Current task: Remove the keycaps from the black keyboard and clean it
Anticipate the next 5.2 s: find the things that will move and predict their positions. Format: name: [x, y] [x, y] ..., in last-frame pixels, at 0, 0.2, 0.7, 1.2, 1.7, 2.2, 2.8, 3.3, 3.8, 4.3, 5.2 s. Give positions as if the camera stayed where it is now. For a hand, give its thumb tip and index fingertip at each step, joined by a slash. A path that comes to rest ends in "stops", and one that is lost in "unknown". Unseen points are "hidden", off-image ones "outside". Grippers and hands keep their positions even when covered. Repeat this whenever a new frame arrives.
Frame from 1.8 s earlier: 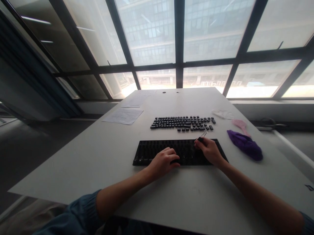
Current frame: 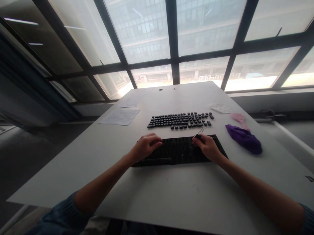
long black spacebar keycap: [156, 161] [159, 161] [156, 162] [157, 161] [156, 162] [157, 160] [155, 156] [155, 155] [154, 153] [155, 154] [148, 146]
left hand: [162, 143]/[162, 141] [162, 167]/[163, 158] [162, 165]/[164, 161] [161, 164]/[163, 160] [160, 164]/[164, 160] [162, 161]/[162, 160] [159, 157]/[161, 155] [159, 154]/[161, 155] [157, 153]/[160, 152] [158, 154]/[161, 151] [153, 146]/[157, 146]

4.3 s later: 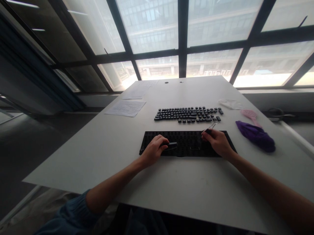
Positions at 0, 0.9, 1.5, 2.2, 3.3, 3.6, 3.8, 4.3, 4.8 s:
long black spacebar keycap: [165, 145] [159, 137] [152, 132] [169, 135] stops
left hand: [166, 145]/[169, 144] [162, 137]/[165, 138] [153, 130]/[158, 128] [168, 130]/[176, 132] [168, 143]/[175, 132] [167, 146]/[176, 133] [168, 147]/[176, 133] [169, 146]/[173, 131] [167, 147]/[173, 132]

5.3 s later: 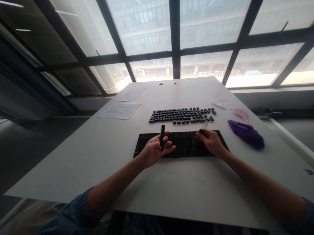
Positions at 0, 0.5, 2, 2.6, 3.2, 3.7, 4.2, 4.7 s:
wire keycap puller with black handle: [203, 130] [203, 130] [202, 130] [202, 130] [202, 130] [202, 131] [203, 130] [178, 136]
long black spacebar keycap: [162, 136] [163, 137] [157, 133] [161, 137] [163, 123] stops
thin metal stabilizer wire: hidden hidden [165, 138] [164, 148] stops
left hand: [162, 150]/[168, 134] [161, 143]/[168, 134] [163, 139]/[164, 134] [162, 142]/[164, 139] [163, 125]/[163, 122] [163, 125]/[163, 123] [162, 122]/[161, 119] [159, 157]/[156, 159]
right hand: [196, 134]/[197, 136] [196, 134]/[197, 136] [196, 134]/[197, 136] [196, 134]/[197, 136] [196, 134]/[196, 137] [196, 134]/[196, 136] [197, 134]/[196, 135] [176, 138]/[173, 138]

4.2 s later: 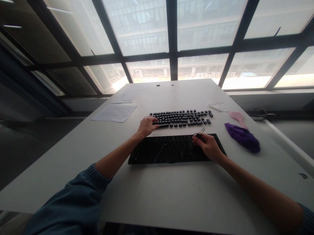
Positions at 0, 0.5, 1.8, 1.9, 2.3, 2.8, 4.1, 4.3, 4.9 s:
wire keycap puller with black handle: [200, 134] [175, 141] [173, 160] [173, 159] [172, 152] [171, 155] stops
left hand: [158, 125]/[158, 123] [155, 163]/[152, 165] [145, 158]/[148, 157] [145, 157]/[148, 156] [149, 158]/[149, 159] stops
right hand: [194, 138]/[193, 140] [173, 143]/[170, 143] [174, 155]/[166, 157] [173, 155]/[167, 157] [170, 155]/[171, 157] [170, 156]/[170, 159] [170, 156]/[171, 162] stops

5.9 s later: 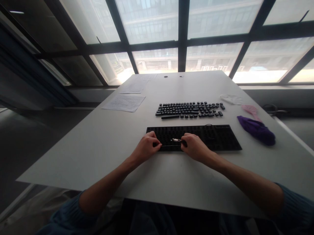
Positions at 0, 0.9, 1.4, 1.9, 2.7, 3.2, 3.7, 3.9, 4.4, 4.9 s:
left hand: [161, 144]/[161, 147] [166, 147]/[168, 143] [171, 150]/[174, 148] [171, 150]/[173, 147] [170, 151]/[173, 140] [170, 152]/[173, 141] [168, 150]/[172, 148] stops

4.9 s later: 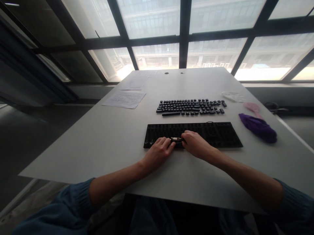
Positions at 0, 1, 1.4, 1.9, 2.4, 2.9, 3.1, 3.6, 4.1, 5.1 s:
wire keycap puller with black handle: [179, 140] [182, 133] [184, 133] [184, 133] [186, 130] [185, 140] [185, 142] [189, 121] stops
small black keycap: hidden hidden hidden hidden hidden hidden hidden hidden [151, 142] [151, 122]
left hand: [170, 149]/[175, 145] [168, 148]/[174, 144] [168, 148]/[176, 144] [167, 147]/[180, 142] [167, 148]/[180, 142] [159, 147]/[162, 145] [157, 146]/[160, 144] [159, 114]/[159, 113] [158, 147]/[158, 141] [155, 123]/[155, 119]
right hand: [184, 141]/[184, 144] [181, 141]/[184, 141] [183, 140]/[186, 143] [183, 140]/[185, 143] [183, 137]/[186, 141] [188, 144]/[184, 147] [190, 144]/[186, 146] [184, 122]/[182, 125] [185, 123]/[184, 127] [185, 123]/[184, 127]

